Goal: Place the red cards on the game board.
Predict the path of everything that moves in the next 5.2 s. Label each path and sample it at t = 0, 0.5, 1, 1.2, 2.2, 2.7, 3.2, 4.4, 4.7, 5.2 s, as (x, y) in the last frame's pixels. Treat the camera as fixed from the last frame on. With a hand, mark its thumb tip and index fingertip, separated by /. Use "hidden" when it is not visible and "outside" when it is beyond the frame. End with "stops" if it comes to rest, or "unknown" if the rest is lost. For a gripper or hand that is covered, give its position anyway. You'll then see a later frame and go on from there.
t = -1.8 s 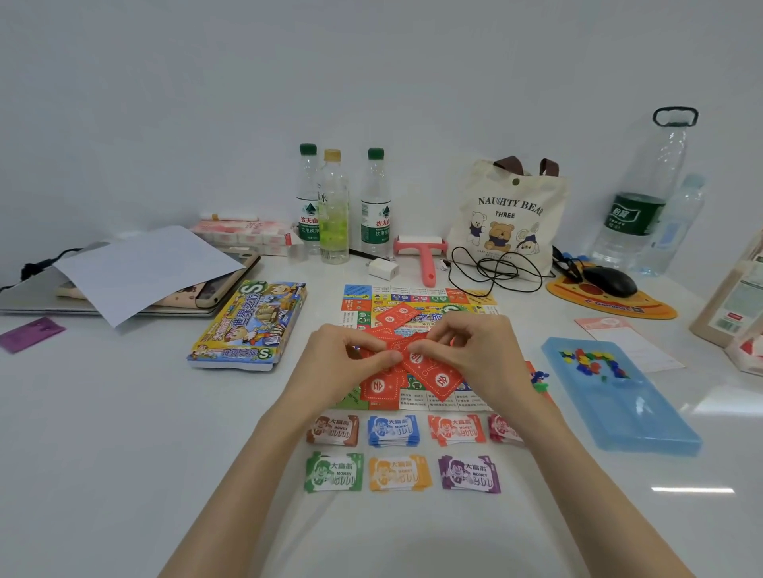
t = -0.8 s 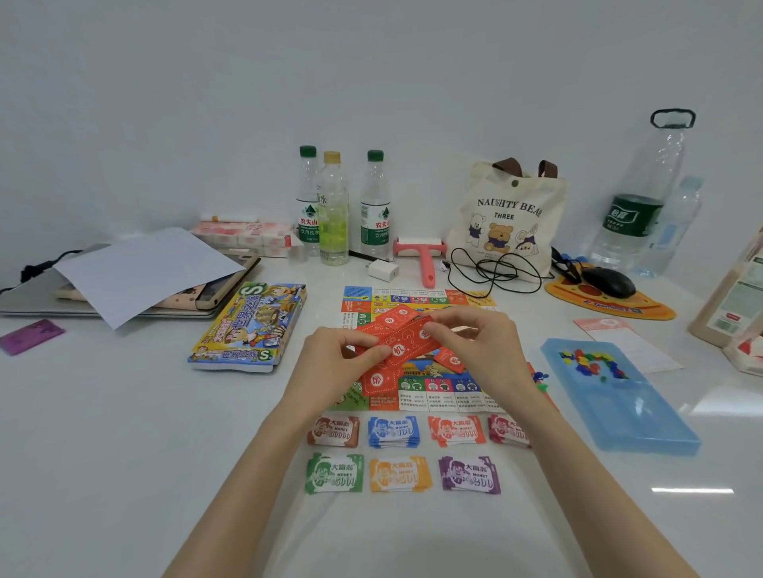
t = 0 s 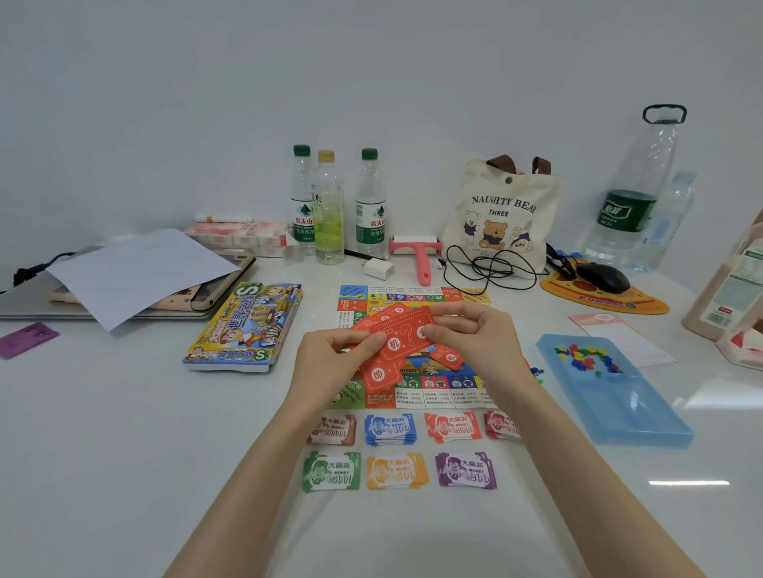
red chance cards: (407, 335) (407, 338) (459, 337) (462, 339) (455, 350) (449, 353) stops
red fate cards: (379, 367) (377, 366) (373, 340) (372, 336) (373, 333) (382, 336) (390, 334) (396, 343) (397, 356) (394, 338)
left hand: (385, 334)/(382, 335) (382, 329)/(383, 337) (371, 321)/(372, 314) (364, 318)/(366, 308) (360, 320)/(367, 307) (379, 335)/(349, 286) (371, 325)/(362, 314) (380, 335)/(373, 327) (389, 345)/(384, 336) (372, 332)/(367, 312)
right hand: (421, 329)/(427, 311) (422, 331)/(422, 312) (464, 314)/(456, 312) (468, 322)/(463, 321) (457, 338)/(457, 331) (398, 310)/(397, 311) (413, 313)/(412, 317) (417, 318)/(419, 318) (409, 333)/(404, 326) (423, 320)/(423, 325)

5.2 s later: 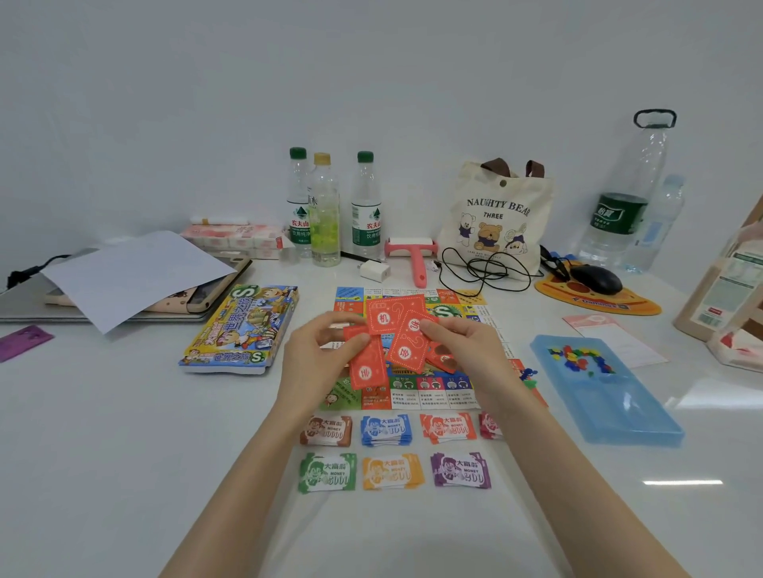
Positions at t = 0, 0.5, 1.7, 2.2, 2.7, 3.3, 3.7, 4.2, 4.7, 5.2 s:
red fate cards: (390, 340) (379, 343) (387, 352) (381, 354) (376, 362) (384, 333) (386, 325) (395, 306) (393, 314) (389, 318)
left hand: (367, 334)/(363, 314) (368, 332)/(365, 321) (367, 326)/(368, 315) (370, 346)/(371, 330) (367, 353)/(372, 344) (366, 342)/(365, 335) (360, 331)/(359, 319) (342, 318)/(343, 308) (335, 310)/(341, 302) (342, 308)/(350, 303)
right hand: (418, 321)/(418, 327) (407, 325)/(408, 334) (395, 337)/(406, 334) (383, 338)/(396, 327) (387, 355)/(387, 371) (398, 328)/(398, 332) (407, 314)/(407, 314) (408, 304)/(421, 302) (409, 309)/(416, 312) (409, 308)/(410, 307)

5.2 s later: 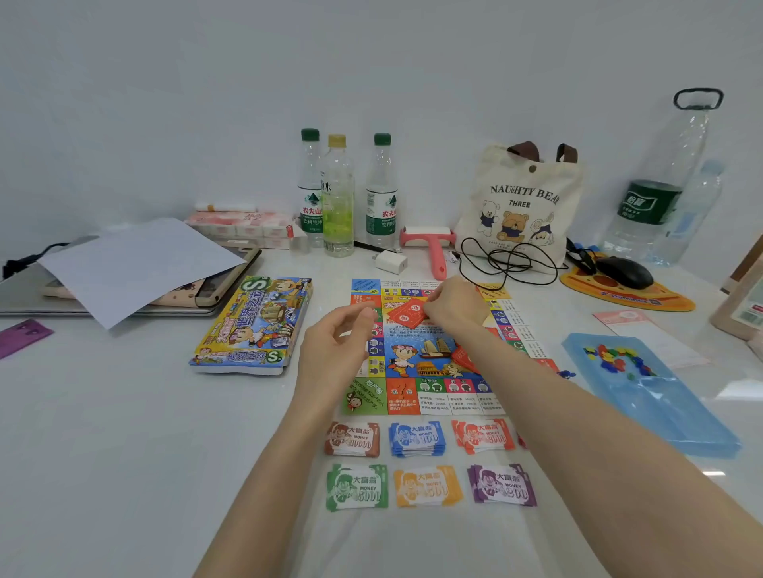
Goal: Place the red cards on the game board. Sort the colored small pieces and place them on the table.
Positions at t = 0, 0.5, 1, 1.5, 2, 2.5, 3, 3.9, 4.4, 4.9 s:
left hand: (369, 305)/(376, 300) (359, 304)/(370, 298) (355, 304)/(371, 299) (358, 304)/(373, 300) (393, 318)/(412, 305) (522, 336)/(545, 318) (545, 328)/(559, 306) (511, 336)/(525, 317) (519, 340)/(532, 323) (498, 323)/(570, 344)
right hand: (431, 303)/(431, 301) (436, 312)/(398, 291) (425, 314)/(395, 299) (428, 307)/(399, 289) (499, 323)/(471, 302) (633, 352)/(607, 332) (610, 356)/(589, 340) (612, 340)/(606, 341) (612, 338)/(612, 330) (561, 351)/(562, 341)

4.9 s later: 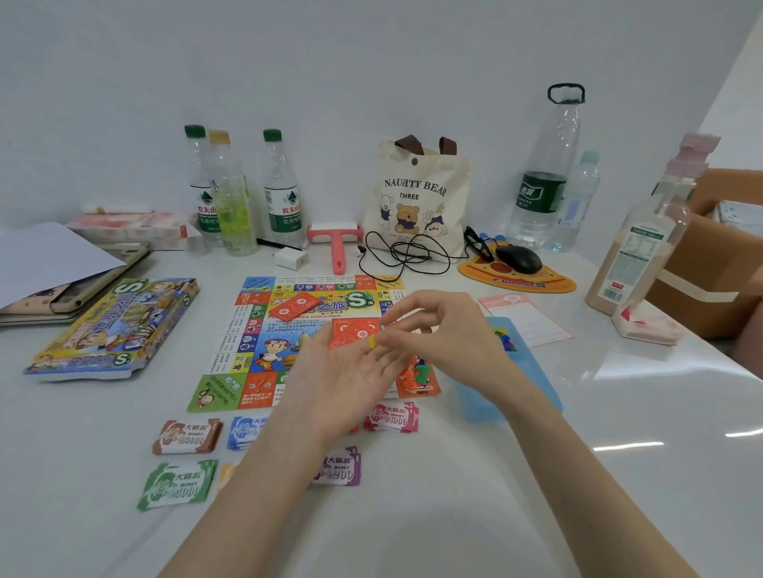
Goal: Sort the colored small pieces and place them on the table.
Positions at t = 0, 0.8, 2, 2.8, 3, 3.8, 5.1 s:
left hand: (337, 311)/(408, 327) (388, 352)/(403, 327) (398, 346)/(399, 298) (359, 352)/(381, 321) (341, 352)/(346, 338) (356, 362)/(355, 359) (389, 369)/(376, 367)
right hand: (381, 333)/(384, 323) (484, 337)/(480, 334) (469, 306)/(466, 304) (471, 325)/(466, 325) (472, 330)/(468, 331) (471, 336)/(467, 334) (476, 329)/(470, 330)

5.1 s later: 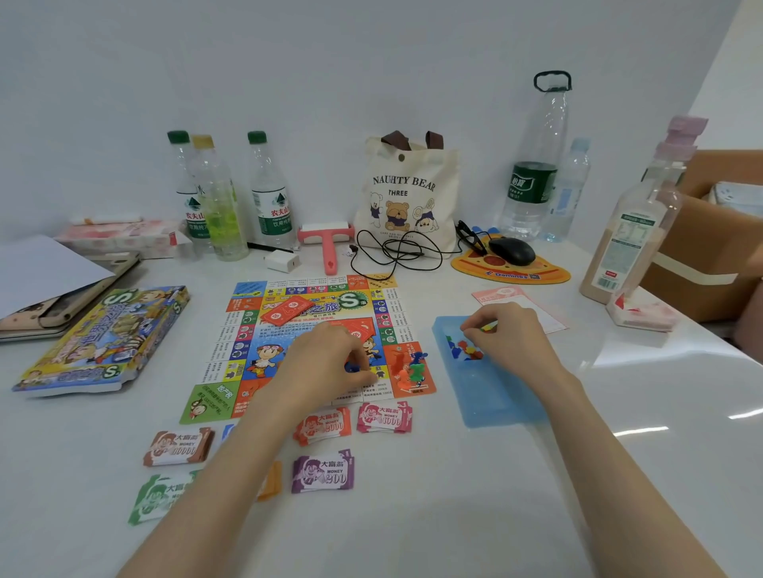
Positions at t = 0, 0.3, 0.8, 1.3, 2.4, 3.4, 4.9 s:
small yellow game piece: hidden hidden hidden hidden (384, 324) (436, 502) (436, 502)
left hand: (381, 369)/(368, 367) (373, 367)/(370, 365) (360, 326)/(371, 320) (370, 324)/(382, 308) (383, 324)/(385, 325) (380, 332)/(383, 335) (342, 359)/(356, 354)
right hand: (469, 325)/(462, 326) (469, 324)/(462, 324) (472, 336)/(469, 331) (471, 346)/(466, 341) (393, 340)/(398, 309) (388, 329)/(393, 310) (378, 356)/(372, 346)

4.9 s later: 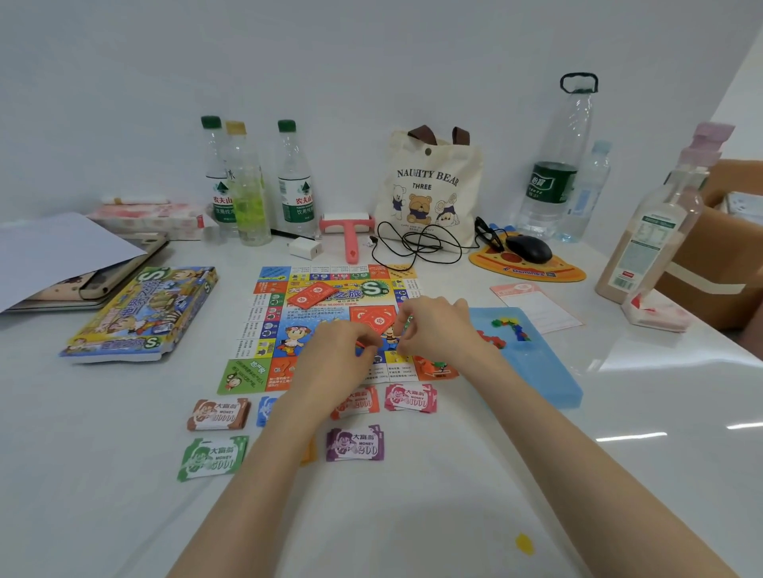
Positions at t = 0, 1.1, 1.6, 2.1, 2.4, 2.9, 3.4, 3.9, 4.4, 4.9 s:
small yellow game piece: (525, 545) (516, 527) (495, 507) hidden hidden hidden hidden hidden hidden hidden
left hand: (370, 341)/(382, 337) (393, 352)/(402, 342) (370, 359)/(380, 351) (361, 339)/(370, 333) (360, 338)/(372, 335) (365, 338)/(380, 336) (362, 344)/(389, 342) (361, 347)/(389, 337) (351, 341)/(373, 332) (361, 338)/(376, 328)
right hand: (403, 340)/(398, 331) (525, 557)/(490, 505) (512, 550)/(495, 523) (456, 463)/(453, 457) (418, 340)/(415, 334) (400, 322)/(397, 316) (397, 332)/(393, 332) (399, 326)/(396, 323) (393, 330)/(387, 331) (413, 312)/(404, 314)

